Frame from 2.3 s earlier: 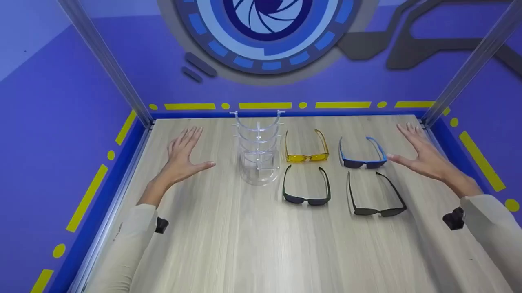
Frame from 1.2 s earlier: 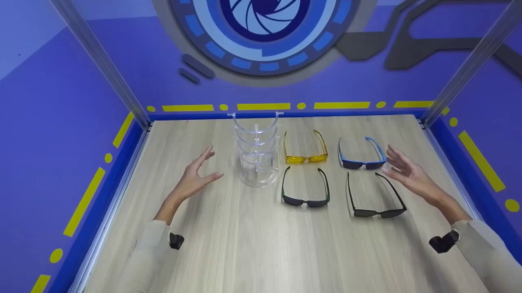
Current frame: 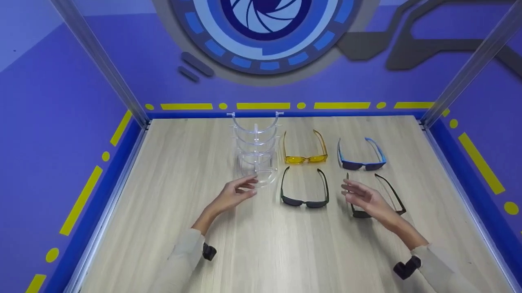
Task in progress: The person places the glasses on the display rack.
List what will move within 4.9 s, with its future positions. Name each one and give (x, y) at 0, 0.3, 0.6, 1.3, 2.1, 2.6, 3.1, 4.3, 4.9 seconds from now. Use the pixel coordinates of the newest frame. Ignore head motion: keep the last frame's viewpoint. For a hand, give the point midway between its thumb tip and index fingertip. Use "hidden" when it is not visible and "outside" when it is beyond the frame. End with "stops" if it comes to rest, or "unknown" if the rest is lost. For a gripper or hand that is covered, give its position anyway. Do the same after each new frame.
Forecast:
dark green-framed sunglasses: (304, 202) (304, 202) (304, 202) (304, 202) (303, 203) (299, 206) (293, 208) (276, 207) (267, 199)
left hand: (258, 187) (269, 189) (277, 189) (284, 188) (283, 190) (278, 192) (271, 194) (254, 195) (246, 189)
right hand: (348, 192) (340, 196) (335, 198) (330, 200) (330, 200) (327, 200) (321, 201) (305, 197) (296, 188)

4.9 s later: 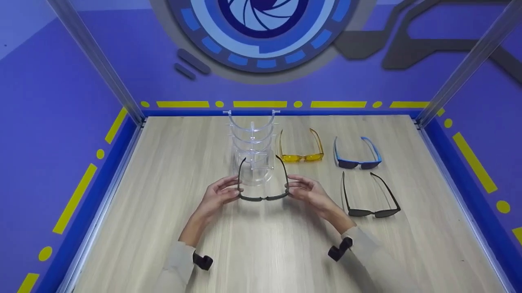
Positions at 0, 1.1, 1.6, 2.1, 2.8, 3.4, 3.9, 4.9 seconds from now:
dark green-framed sunglasses: (263, 198) (255, 170) (253, 167) stops
left hand: (242, 187) (234, 162) (234, 158) (232, 158) (229, 160) (223, 169) (237, 178) (290, 185)
right hand: (292, 187) (282, 163) (280, 159) (278, 160) (280, 162) (296, 166) (323, 169) (391, 174)

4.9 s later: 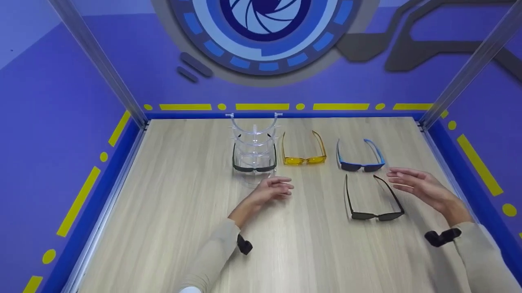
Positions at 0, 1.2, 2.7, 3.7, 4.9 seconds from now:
black sunglasses: (377, 215) (377, 215) (370, 219) (340, 218) (303, 212)
left hand: (293, 188) (345, 199) (344, 199) (316, 199) (281, 195)
right hand: (395, 176) (404, 202) (397, 206) (368, 203) (332, 202)

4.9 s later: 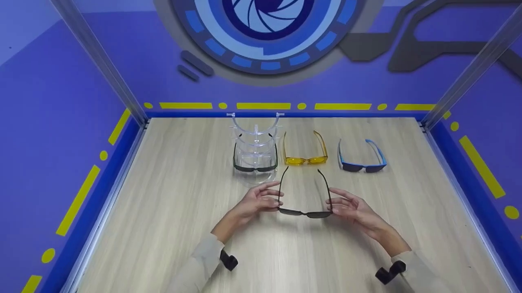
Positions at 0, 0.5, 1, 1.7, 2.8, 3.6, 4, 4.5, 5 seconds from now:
black sunglasses: (304, 213) (297, 208) (288, 204) (279, 200) (275, 203) (268, 201) (261, 193) (256, 180) (255, 166)
left hand: (282, 196) (274, 192) (265, 191) (257, 187) (252, 191) (244, 190) (238, 183) (235, 171) (233, 158)
right hand: (334, 203) (326, 197) (317, 194) (309, 191) (306, 194) (298, 191) (291, 183) (286, 171) (284, 159)

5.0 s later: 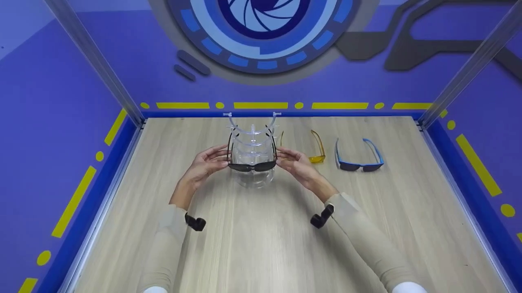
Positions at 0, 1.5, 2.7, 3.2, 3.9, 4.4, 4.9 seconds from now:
left hand: (230, 158) (232, 153) (218, 162) (229, 177) (265, 188) (284, 183) (288, 173)
right hand: (281, 158) (280, 153) (296, 167) (307, 175) (325, 178) (331, 177) (330, 171)

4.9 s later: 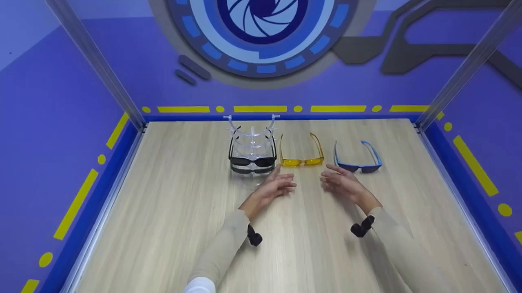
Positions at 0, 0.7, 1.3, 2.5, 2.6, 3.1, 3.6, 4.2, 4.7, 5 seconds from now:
yellow glasses: (303, 162) (303, 161) (304, 175) (303, 195) (303, 195) (303, 195) (306, 197) (310, 198) (309, 195) (305, 194)
left hand: (288, 175) (290, 172) (288, 185) (278, 188) (279, 187) (283, 185) (284, 190) (286, 188) (282, 183) (278, 182)
right hand: (329, 173) (324, 169) (328, 182) (336, 189) (334, 188) (330, 187) (333, 190) (339, 190) (340, 187) (337, 185)

